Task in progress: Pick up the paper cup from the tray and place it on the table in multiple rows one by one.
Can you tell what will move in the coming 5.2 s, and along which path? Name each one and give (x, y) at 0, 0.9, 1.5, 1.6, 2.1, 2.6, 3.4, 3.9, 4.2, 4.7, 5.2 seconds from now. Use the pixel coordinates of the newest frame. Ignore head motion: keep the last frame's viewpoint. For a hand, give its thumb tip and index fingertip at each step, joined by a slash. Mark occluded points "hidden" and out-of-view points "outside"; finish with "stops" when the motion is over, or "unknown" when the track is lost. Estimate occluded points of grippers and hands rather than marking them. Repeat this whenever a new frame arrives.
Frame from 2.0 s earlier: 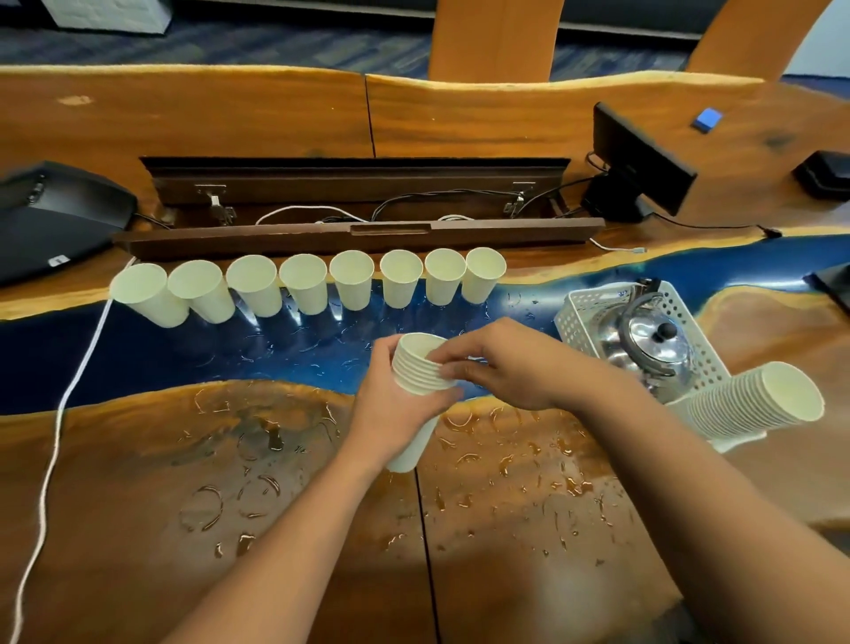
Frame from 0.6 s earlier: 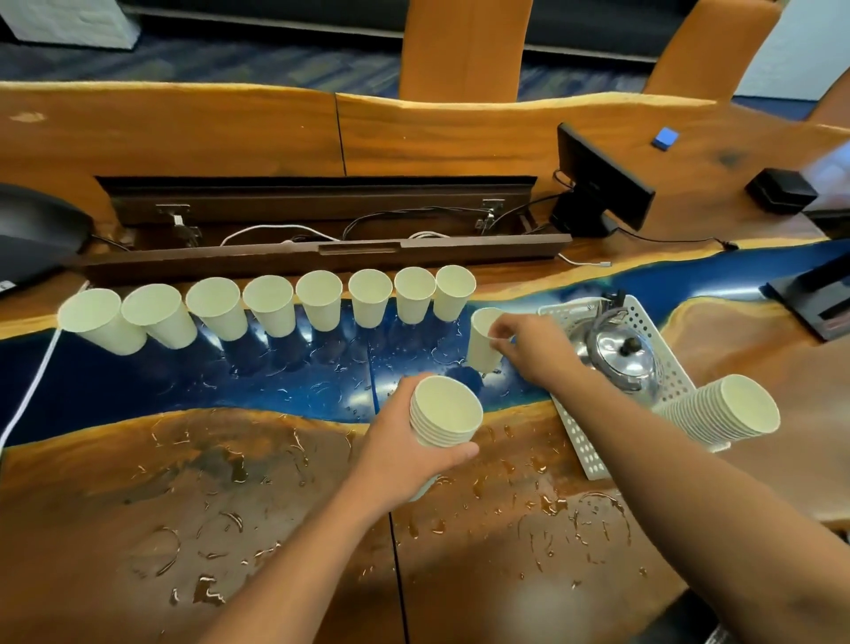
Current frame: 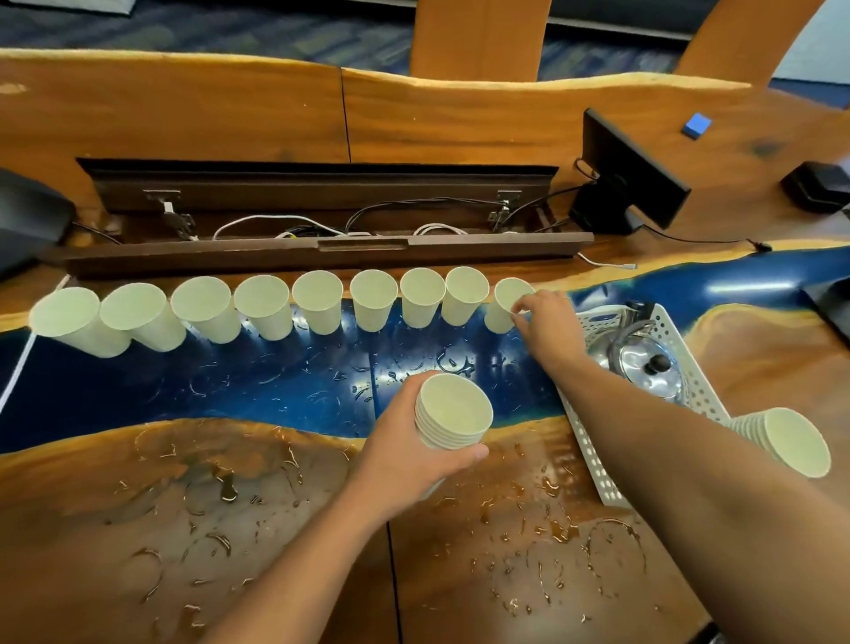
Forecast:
stack of white paper cups: (449, 425) (416, 430) (256, 530) (218, 535) (69, 527) (28, 516) (27, 521) (27, 514) (5, 535) (21, 532) (18, 532)
white paper cup: hidden hidden (254, 489) (208, 497) (55, 488) outside (42, 387) (44, 380) stops
left hand: (489, 454)/(453, 380) (459, 450)/(413, 378) (313, 533)/(274, 460) (271, 536)/(232, 465) (128, 525)/(74, 459) (82, 519)/(21, 467) (80, 535)/(14, 476) (79, 523)/(12, 468) (58, 530)/(2, 474) (76, 529)/outside (74, 545)/(19, 471)
right hand: (516, 314)/(518, 309) (426, 326)/(422, 329) (273, 519)/(261, 525) (218, 531)/(206, 527) (55, 521)/(41, 507) outside (54, 397)/(38, 387) (50, 396)/(31, 371) outside (35, 499)/(25, 488) (11, 517)/(10, 496)

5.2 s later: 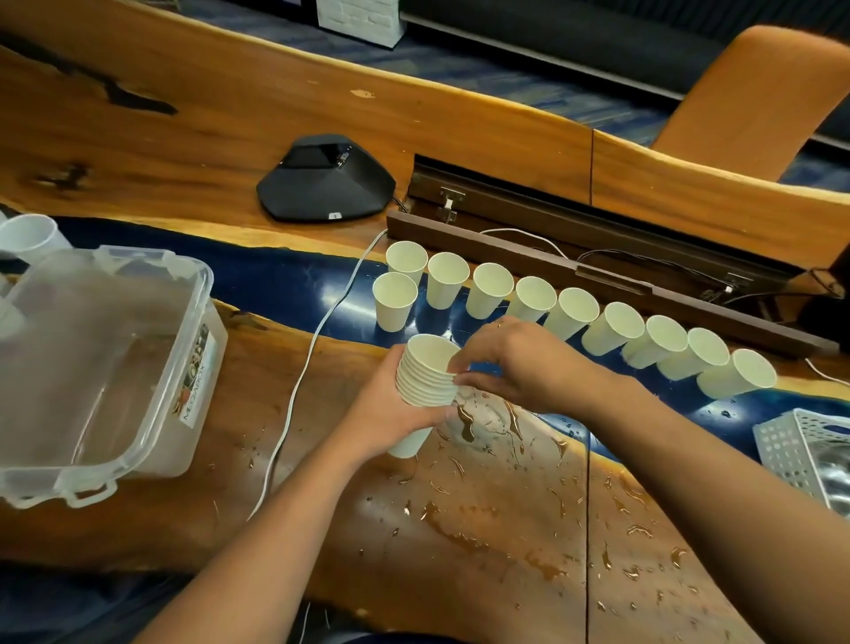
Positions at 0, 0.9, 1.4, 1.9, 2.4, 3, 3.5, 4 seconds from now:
stack of white paper cups: (422, 390) (417, 377) (414, 376) (411, 373) (418, 371) (430, 383) (439, 404) (446, 399)
white paper cup: (433, 357) (443, 311) (455, 315) (441, 315) stops
white paper cup: hidden hidden hidden hidden hidden (436, 356) (450, 380) (488, 320)
left hand: (454, 415)/(431, 352) (452, 399)/(416, 344) (444, 402)/(410, 346) (441, 399)/(407, 345) (447, 398)/(415, 342) (459, 411)/(435, 359) (467, 436)/(442, 374) (473, 431)/(448, 371)
right hand: (458, 378)/(444, 365) (486, 309)/(467, 296) (473, 333)/(463, 323) (456, 329)/(445, 319) (455, 324)/(445, 301) (471, 387)/(448, 372) (472, 413)/(463, 401) (534, 326)/(518, 312)

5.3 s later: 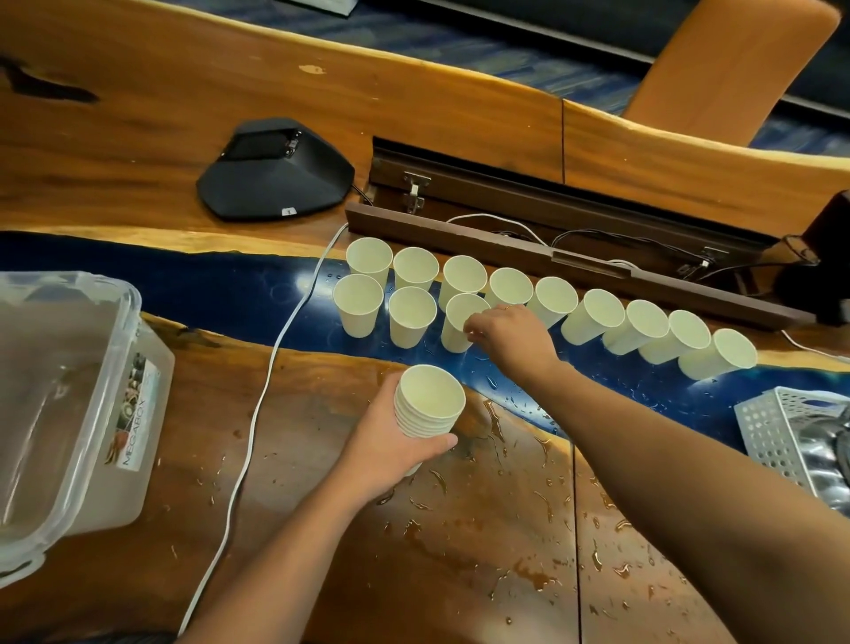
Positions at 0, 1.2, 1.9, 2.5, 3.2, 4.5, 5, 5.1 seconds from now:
stack of white paper cups: (426, 410) (416, 404) (460, 424) (514, 419) (500, 418) (497, 416) (531, 444) (541, 447)
white paper cup: hidden hidden (474, 402) (540, 400) (586, 306) (517, 338) stops
white paper cup: hidden hidden hidden hidden hidden (510, 395) (554, 417) (564, 416)
left hand: (459, 441)/(421, 372) (448, 435)/(412, 368) (497, 456)/(467, 387) (557, 462)/(527, 379) (536, 453)/(502, 380) (540, 445)/(505, 379) (571, 475)/(541, 400) (578, 477)/(548, 406)
right hand: (477, 339)/(466, 323) (415, 313)/(416, 299) (500, 432)/(472, 409) (560, 434)/(540, 408) (617, 329)/(599, 310) (545, 429)/(519, 412) (578, 453)/(561, 429) (590, 452)/(575, 426)

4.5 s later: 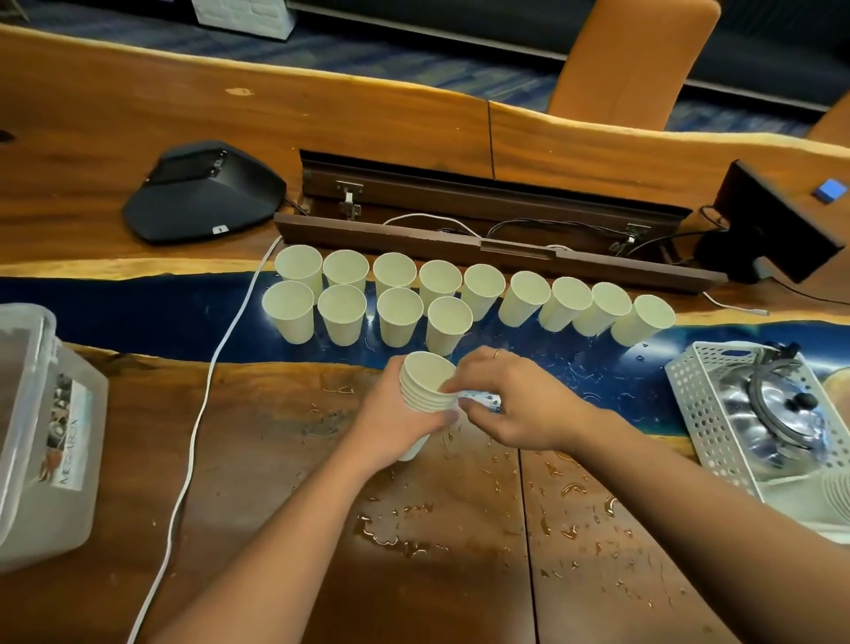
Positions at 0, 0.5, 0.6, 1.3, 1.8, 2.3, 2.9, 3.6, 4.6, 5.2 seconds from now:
stack of white paper cups: (424, 397) (453, 417) (463, 419) (482, 403) (477, 399) (474, 398) (488, 411) (519, 422) (523, 411) (516, 411)
white paper cup: (430, 374) (466, 386) (475, 384) (515, 319) (496, 336) stops
white paper cup: hidden hidden hidden hidden hidden hidden (496, 392) (534, 397) (547, 353) (537, 338)
left hand: (464, 419)/(429, 361) (491, 441)/(459, 375) (498, 442)/(467, 380) (522, 427)/(483, 367) (512, 420)/(478, 363) (509, 420)/(472, 362) (527, 432)/(497, 376) (560, 448)/(527, 380) (559, 436)/(523, 372) (550, 435)/(517, 371)
right hand: (463, 402)/(440, 389) (491, 418)/(476, 398) (501, 415)/(487, 394) (540, 343)/(532, 329) (508, 347)/(497, 331) (505, 344)/(496, 322) (533, 426)/(505, 409) (556, 439)/(544, 420) (559, 365)/(553, 352) (552, 354)/(543, 345)

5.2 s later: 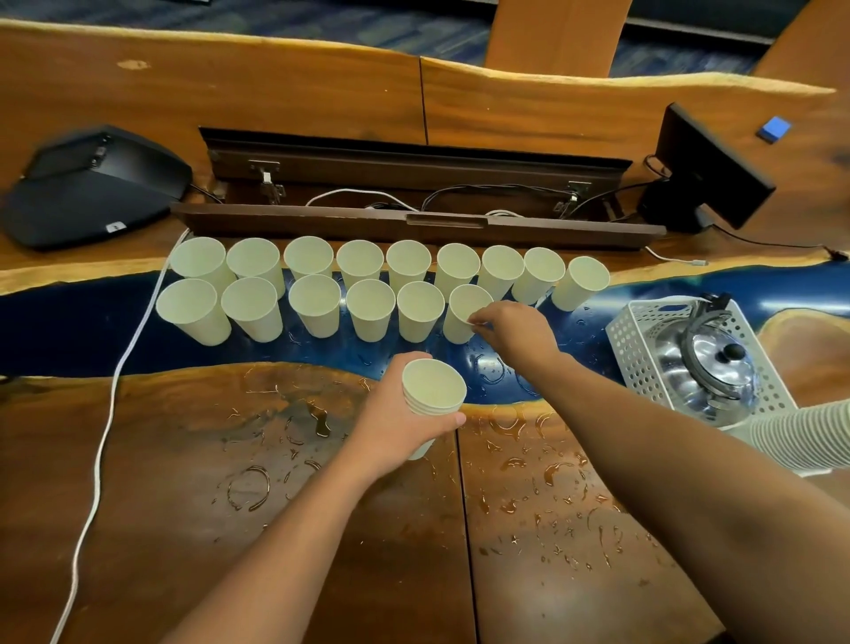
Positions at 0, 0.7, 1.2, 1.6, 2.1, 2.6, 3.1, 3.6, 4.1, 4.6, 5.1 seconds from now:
stack of white paper cups: (430, 397) (426, 394) (457, 403) (485, 404) (467, 426) (480, 407) (482, 399) (516, 420) (538, 411) (527, 393) (540, 386)
white paper cup: hidden (428, 375) (463, 385) (500, 382) (545, 315) (517, 316) stops
white paper cup: hidden hidden hidden hidden hidden hidden hidden (530, 388) (567, 378) (609, 294) (566, 323)
left hand: (465, 418)/(431, 354) (470, 404)/(422, 346) (500, 420)/(453, 355) (526, 430)/(482, 357) (505, 448)/(462, 381) (518, 431)/(473, 362) (517, 417)/(479, 355) (564, 404)/(529, 357) (584, 441)/(546, 368) (569, 406)/(524, 345) (578, 402)/(536, 345)
right hand: (480, 330)/(472, 320) (468, 402)/(444, 388) (489, 415)/(469, 400) (521, 419)/(508, 399) (559, 330)/(552, 319) (531, 334)/(523, 326) (533, 340)/(520, 323) (562, 408)/(537, 397) (588, 407)/(579, 383) (633, 317)/(625, 297) (576, 335)/(572, 327)

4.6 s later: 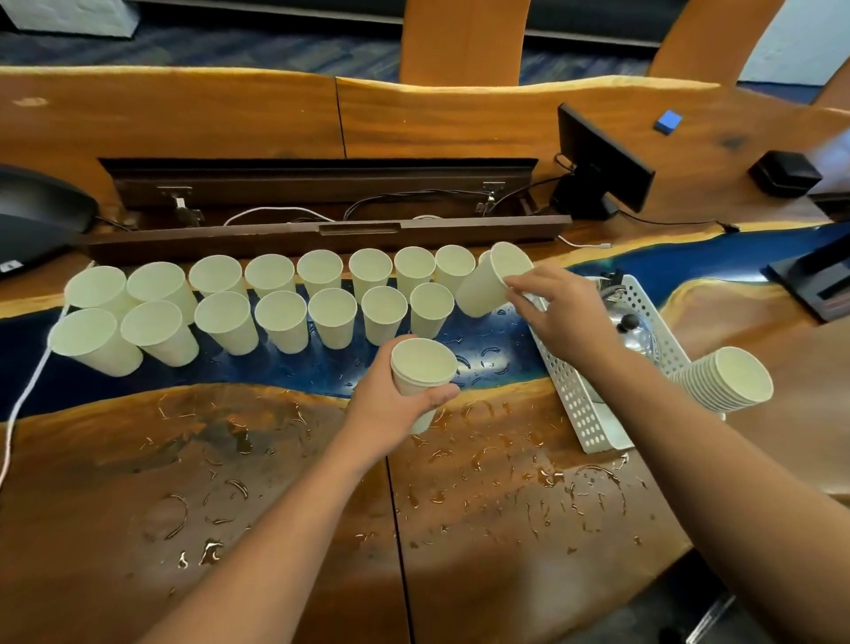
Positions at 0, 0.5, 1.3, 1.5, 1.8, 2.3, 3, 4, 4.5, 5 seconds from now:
stack of white paper cups: (421, 380) (434, 371) (438, 375) (434, 373) (433, 374) (464, 385) (479, 387) (459, 379) (253, 416) (82, 427)
white paper cup: (491, 279) (476, 314) (471, 306) stops
white paper cup: hidden hidden hidden hidden (441, 354) (473, 354) (530, 295) (514, 311) stops
left hand: (458, 386)/(417, 334) (467, 382)/(429, 334) (469, 386)/(433, 338) (467, 384)/(430, 337) (468, 375)/(438, 341) (507, 372)/(482, 346) (517, 380)/(483, 342) (498, 376)/(453, 335) (273, 438)/(231, 384) (101, 449)/(58, 413)
right hand: (515, 297)/(508, 280) (486, 323)/(483, 317) (473, 310)/(473, 290) (477, 304)/(472, 296) (481, 357)/(457, 354) (507, 368)/(484, 358) (547, 301)/(538, 294) (511, 311)/(505, 291) (275, 448)/(267, 385) (104, 437)/(109, 393)

